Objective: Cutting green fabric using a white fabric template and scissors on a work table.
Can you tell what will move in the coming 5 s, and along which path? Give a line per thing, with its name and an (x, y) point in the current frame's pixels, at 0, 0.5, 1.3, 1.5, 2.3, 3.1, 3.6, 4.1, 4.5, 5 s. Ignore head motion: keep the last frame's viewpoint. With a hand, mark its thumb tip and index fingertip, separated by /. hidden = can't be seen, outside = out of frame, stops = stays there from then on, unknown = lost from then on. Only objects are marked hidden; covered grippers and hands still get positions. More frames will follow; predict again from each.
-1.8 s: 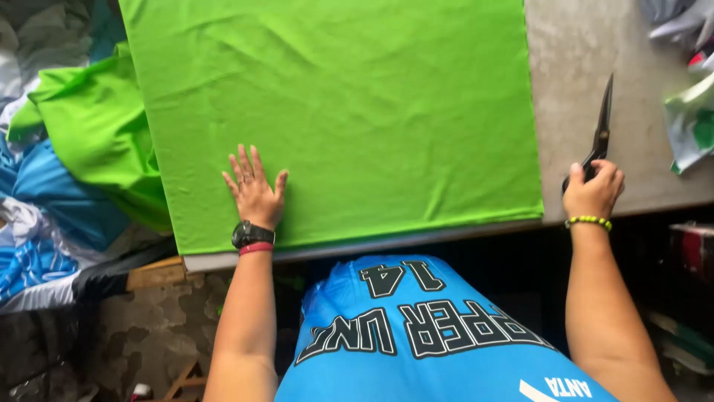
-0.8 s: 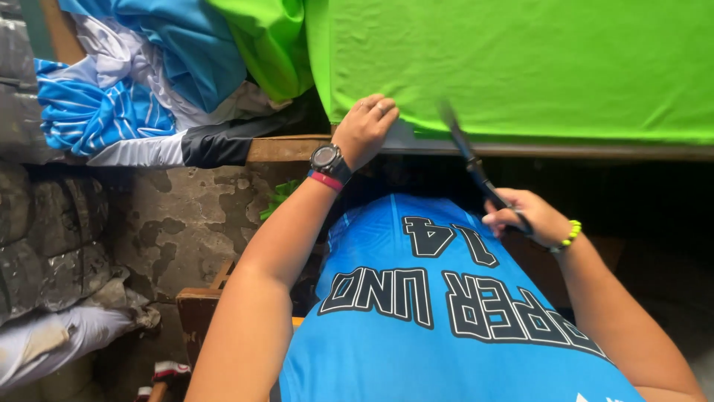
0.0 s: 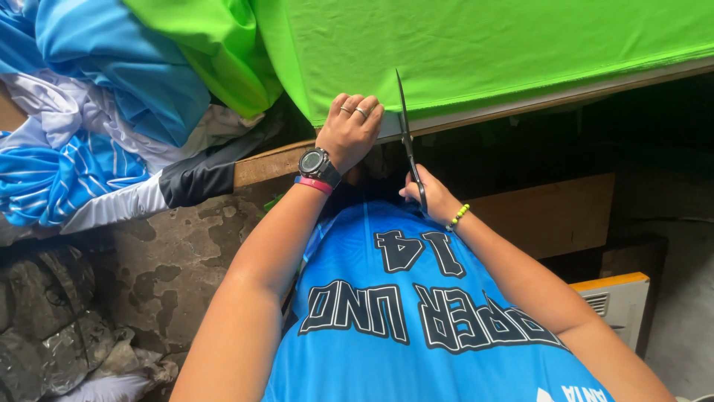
black tailor scissors: (408, 147) (409, 136) (403, 66) (396, 40) outside outside outside outside outside outside
left hand: (379, 114)/(381, 107) (377, 113)/(380, 106) (376, 115)/(379, 109) (378, 116)/(379, 110) (379, 119)/(378, 115) (381, 120)/(377, 113) (381, 122)/(380, 111) (381, 113)/(379, 111) (375, 115)/(379, 111) (318, 89)/(321, 86)
right hand: (400, 192)/(406, 190) (401, 181)/(409, 186) (397, 110)/(402, 117) (389, 89)/(396, 96) (372, 21)/(380, 29) outside outside outside outside outside

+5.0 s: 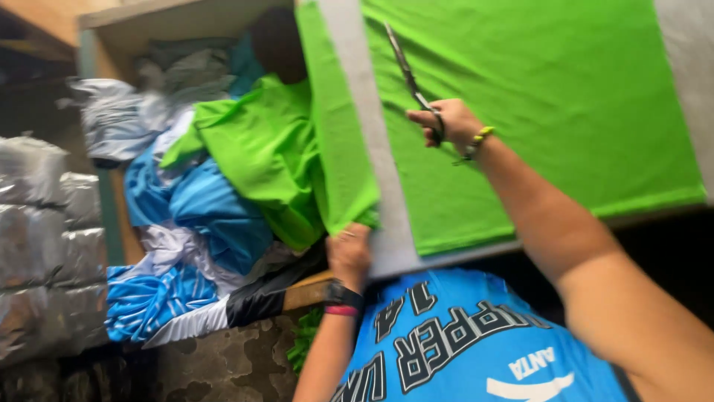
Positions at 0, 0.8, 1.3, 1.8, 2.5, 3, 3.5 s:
black tailor scissors: (413, 87) outside outside stops
left hand: (356, 236)/(358, 232) (466, 205)/(452, 178) (496, 93)/(483, 61) (483, 50)/(459, 22) outside (471, 41)/(452, 11) (482, 180)/(453, 156)
right hand: (408, 115)/(424, 124) (692, 159)/outside (636, 157)/(659, 126) (630, 130)/(655, 109) outside (646, 21)/outside (637, 156)/(673, 126)

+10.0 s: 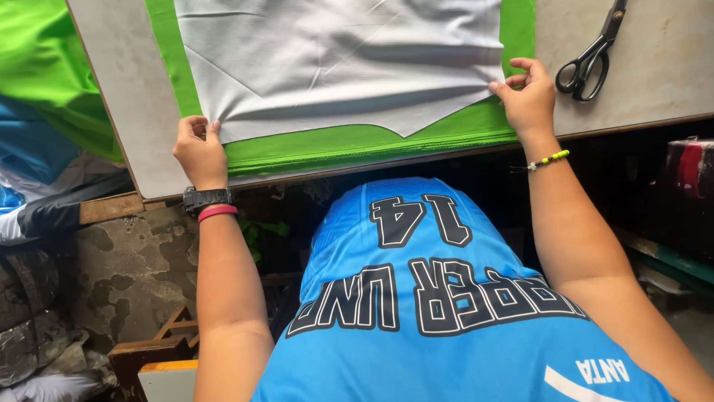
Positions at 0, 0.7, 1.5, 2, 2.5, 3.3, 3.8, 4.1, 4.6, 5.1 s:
white fabric template: (346, 56) (347, 58) (345, 60) (349, 62) (351, 65) (355, 87) (357, 96) (350, 78) stops
left hand: (215, 123)/(207, 121) (324, 147)/(309, 110) (329, 133)/(329, 132) (331, 162)/(333, 156) (391, 156)/(392, 155) (398, 165)/(393, 160) (426, 185)/(422, 170) (444, 192)/(448, 176) (310, 169)/(302, 161) (203, 79)/(196, 78)
right hand: (492, 85)/(511, 64) (413, 161)/(415, 119) (415, 133)/(421, 131) (426, 148)/(425, 142) (424, 153)/(426, 147) (424, 151)/(421, 145) (423, 154)/(423, 144) (426, 156)/(418, 143) (454, 156)/(460, 148) (493, 47)/(504, 34)

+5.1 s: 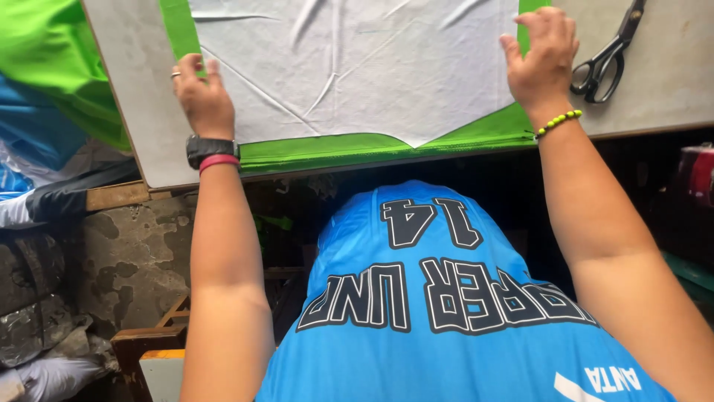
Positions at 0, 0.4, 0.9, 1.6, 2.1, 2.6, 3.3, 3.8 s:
white fabric template: (357, 61) (354, 15) outside outside outside outside outside outside
left hand: (210, 65)/(203, 64) (194, 82)/(183, 58) outside outside outside outside outside (258, 6)/outside
right hand: (506, 41)/(517, 28) (489, 48)/(503, 29) outside outside outside outside outside outside

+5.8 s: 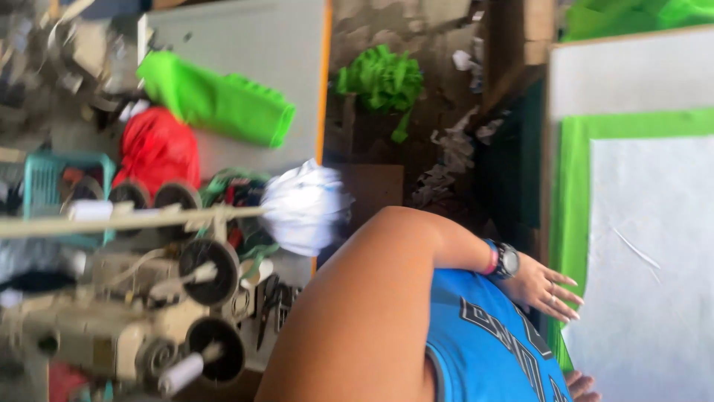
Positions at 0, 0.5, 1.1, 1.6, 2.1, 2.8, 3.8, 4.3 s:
white fabric template: (653, 268) (653, 268) (653, 268) outside outside outside outside outside
left hand: (533, 311)/(570, 324) (565, 269)/(587, 258) (559, 198)/(551, 188) (560, 213)/(553, 206) (561, 211)/(558, 208) (557, 212)/(551, 209) (575, 236)/(577, 231) (576, 239)/(594, 219)
right hand: (537, 369)/(568, 345) (569, 359)/(608, 358) (655, 272)/(665, 269) outside outside outside outside outside

